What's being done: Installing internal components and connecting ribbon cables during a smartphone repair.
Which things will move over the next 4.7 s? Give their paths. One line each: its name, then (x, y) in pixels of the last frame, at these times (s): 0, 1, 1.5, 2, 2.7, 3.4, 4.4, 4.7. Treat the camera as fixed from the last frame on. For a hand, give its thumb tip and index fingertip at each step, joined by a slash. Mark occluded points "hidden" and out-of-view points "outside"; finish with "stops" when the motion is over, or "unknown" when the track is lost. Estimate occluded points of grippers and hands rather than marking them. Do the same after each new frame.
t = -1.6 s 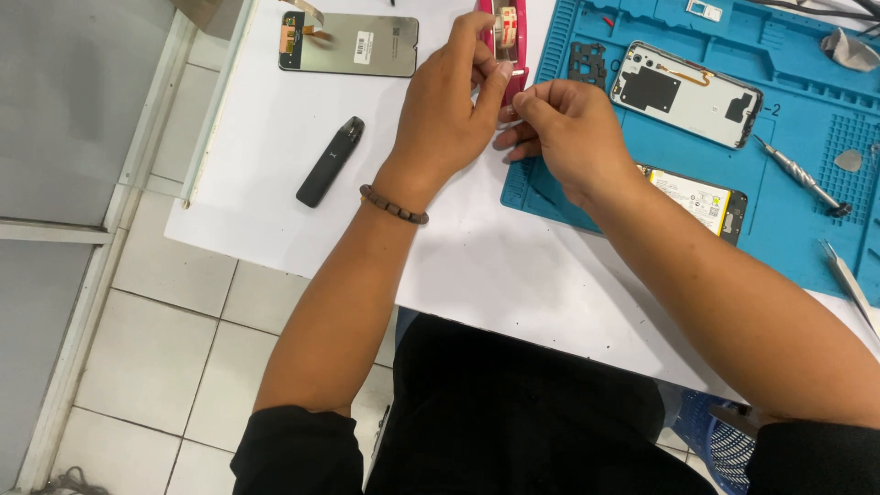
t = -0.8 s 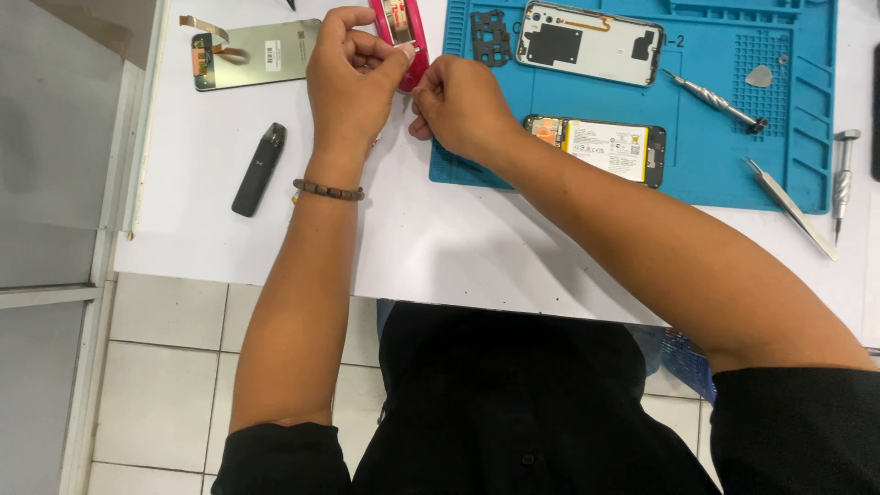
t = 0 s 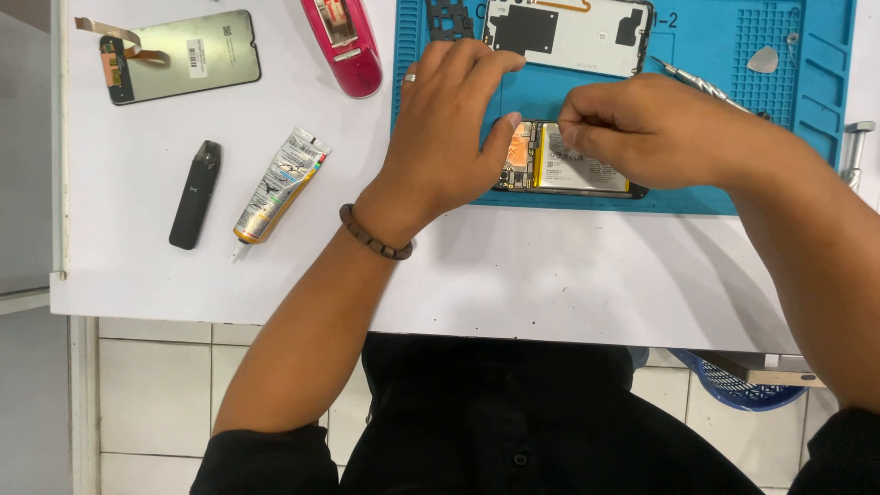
left hand: (513, 119)/(518, 70) (517, 118)/(510, 67) (520, 128)/(510, 49) (522, 131)/(500, 31) (537, 127)/(501, 22) (342, 91)/(285, 24) (342, 44)/(334, 75) (347, 45)/(303, 66)
right hand: (568, 134)/(577, 159) (558, 132)/(574, 156) (552, 130)/(585, 153) (553, 134)/(578, 150) (569, 148)/(545, 141) (517, 74)/(501, 63) (366, 94)/(369, 116) (367, 106)/(368, 115)

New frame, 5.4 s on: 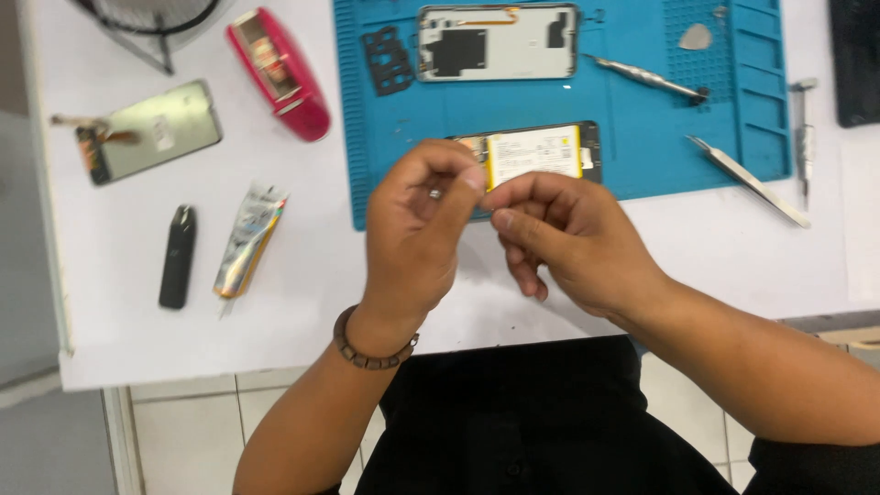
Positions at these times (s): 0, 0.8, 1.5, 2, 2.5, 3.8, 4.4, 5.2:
silver metal tweezers: (749, 180) (690, 170) (584, 142) (577, 144) (576, 145) (569, 139) (565, 141) (561, 146)
small piece of clear tape: (484, 201) (496, 167) (507, 137) (511, 139) stops
left hand: (472, 173)/(476, 185) (561, 173)/(558, 115) (503, 152)/(493, 75) (509, 155)/(496, 78) (512, 161)/(500, 80) (517, 152)/(515, 143) (517, 149)/(519, 136) (517, 151)/(519, 134)
right hand: (495, 218)/(483, 214) (654, 176)/(659, 151) (578, 143)/(564, 134) (577, 144)/(562, 137) (574, 144)/(560, 140) (579, 129)/(579, 130) (575, 131)/(558, 126) (571, 136)/(574, 135)

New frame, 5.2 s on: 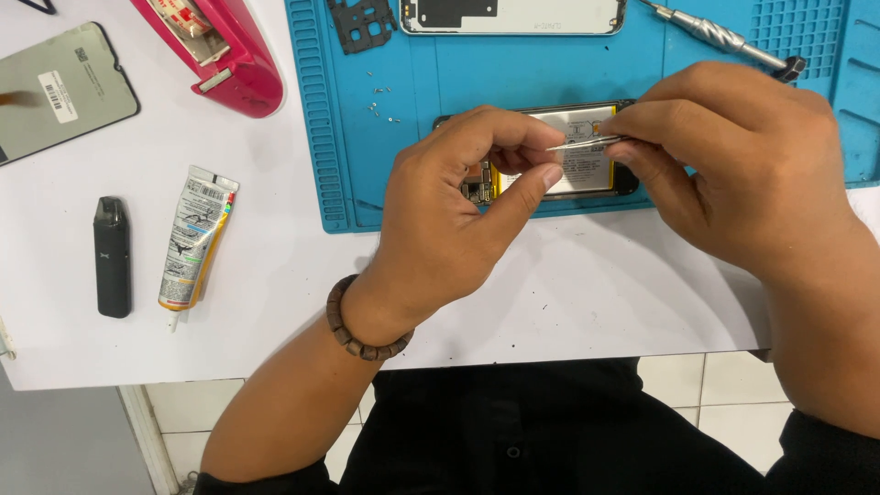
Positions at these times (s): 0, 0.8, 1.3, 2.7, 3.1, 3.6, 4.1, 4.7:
silver metal tweezers: (605, 142) (607, 143) (597, 150) (596, 159) (599, 176) (856, 96) (807, 93) (811, 157)
small piece of clear tape: (553, 151) (553, 157) (554, 159) (552, 160) (577, 173) (488, 142) hidden hidden
left hand: (551, 167)/(558, 143) (552, 167)/(558, 143) (554, 169)/(558, 141) (549, 169)/(553, 141) (570, 176)/(570, 183) (468, 148)/(476, 163) (348, 231)/(351, 229) (227, 151)/(239, 151)
right hand: (620, 127)/(624, 127) (602, 131)/(608, 124) (608, 142)/(599, 118) (622, 127)/(626, 150) (598, 147)/(612, 150) (832, 100)/(852, 75) (815, 95)/(860, 55) (220, 60)/(227, 80)

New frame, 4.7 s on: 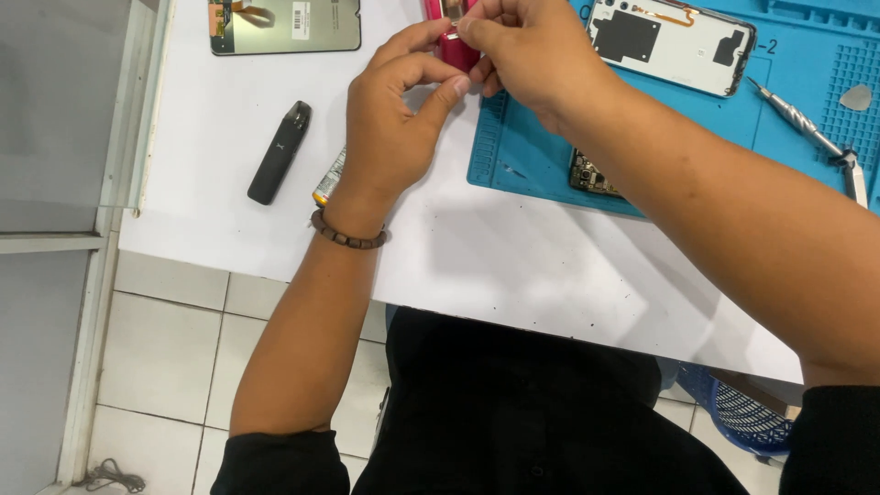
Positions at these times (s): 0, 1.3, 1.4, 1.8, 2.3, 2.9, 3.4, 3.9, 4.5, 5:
small piece of clear tape: hidden hidden hidden hidden (588, 157) (652, 177) (661, 178) (660, 159) (676, 169) (674, 169)
left hand: (461, 79)/(465, 84) (453, 90)/(459, 101) (451, 89)/(459, 100) (460, 83)/(464, 91) (569, 169)/(575, 144) (642, 186)/(642, 166) (666, 184)/(658, 174) (657, 158)/(646, 166) (670, 177)/(676, 170) (665, 181)/(675, 171)
right hand: (464, 24)/(462, 39) (468, 49)/(466, 77) (467, 48)/(469, 76) (463, 62)/(468, 95) (597, 189)/(647, 146) (657, 173)/(693, 181) (655, 179)/(722, 166) (711, 180)/(721, 162) (684, 170)/(684, 178) (674, 173)/(684, 181)

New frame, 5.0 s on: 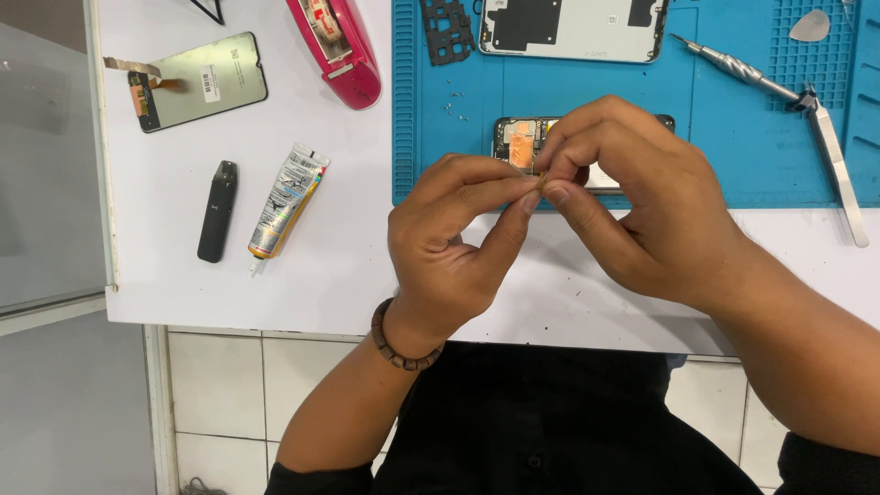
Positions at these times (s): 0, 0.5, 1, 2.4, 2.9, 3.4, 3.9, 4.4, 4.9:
left hand: (531, 195)/(537, 184) (531, 194)/(537, 187) (517, 194)/(516, 183) (507, 146)/(518, 133) (530, 154)/(533, 102) (532, 158)/(530, 94) (528, 154)/(525, 95) (515, 156)/(519, 126) (510, 150)/(518, 123)
right hand: (546, 182)/(557, 189) (545, 182)/(553, 185) (565, 169)/(564, 135) (548, 161)/(554, 187) (552, 158)/(558, 186) (553, 164)/(561, 189) (550, 160)/(561, 188) (546, 163)/(546, 181) (549, 162)/(545, 180)

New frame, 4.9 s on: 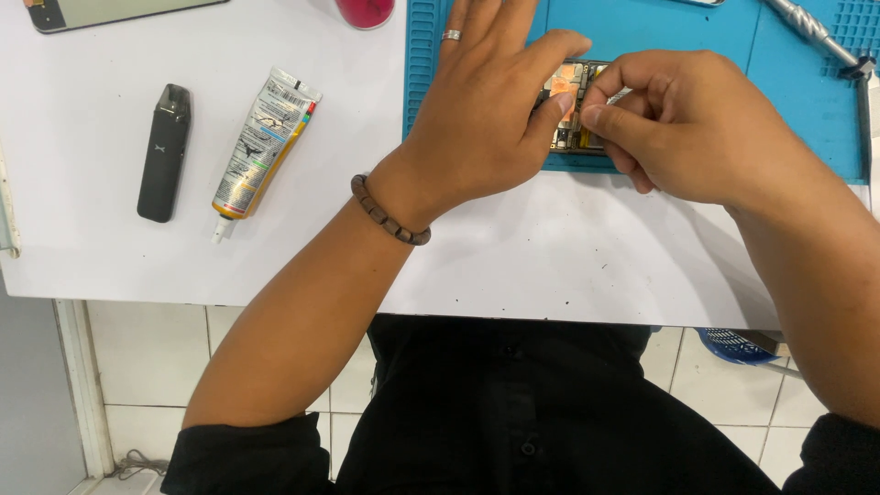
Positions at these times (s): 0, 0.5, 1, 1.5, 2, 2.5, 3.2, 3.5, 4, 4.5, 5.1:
left hand: (559, 95)/(575, 61) (543, 94)/(573, 61) (548, 95)/(572, 62) (563, 103)/(573, 60) (574, 109)/(585, 30) (567, 103)/(589, 12) (563, 108)/(571, 11) (565, 110)/(567, 19) (561, 107)/(561, 35) (565, 103)/(561, 58) (559, 96)/(560, 61)
right hand: (597, 114)/(591, 136) (585, 110)/(590, 133) (595, 111)/(596, 136) (599, 110)/(602, 147) (578, 115)/(606, 144) (590, 120)/(610, 146) (601, 122)/(608, 146) (584, 114)/(612, 150) (591, 116)/(610, 149) (593, 112)/(595, 136) (593, 106)/(602, 138)

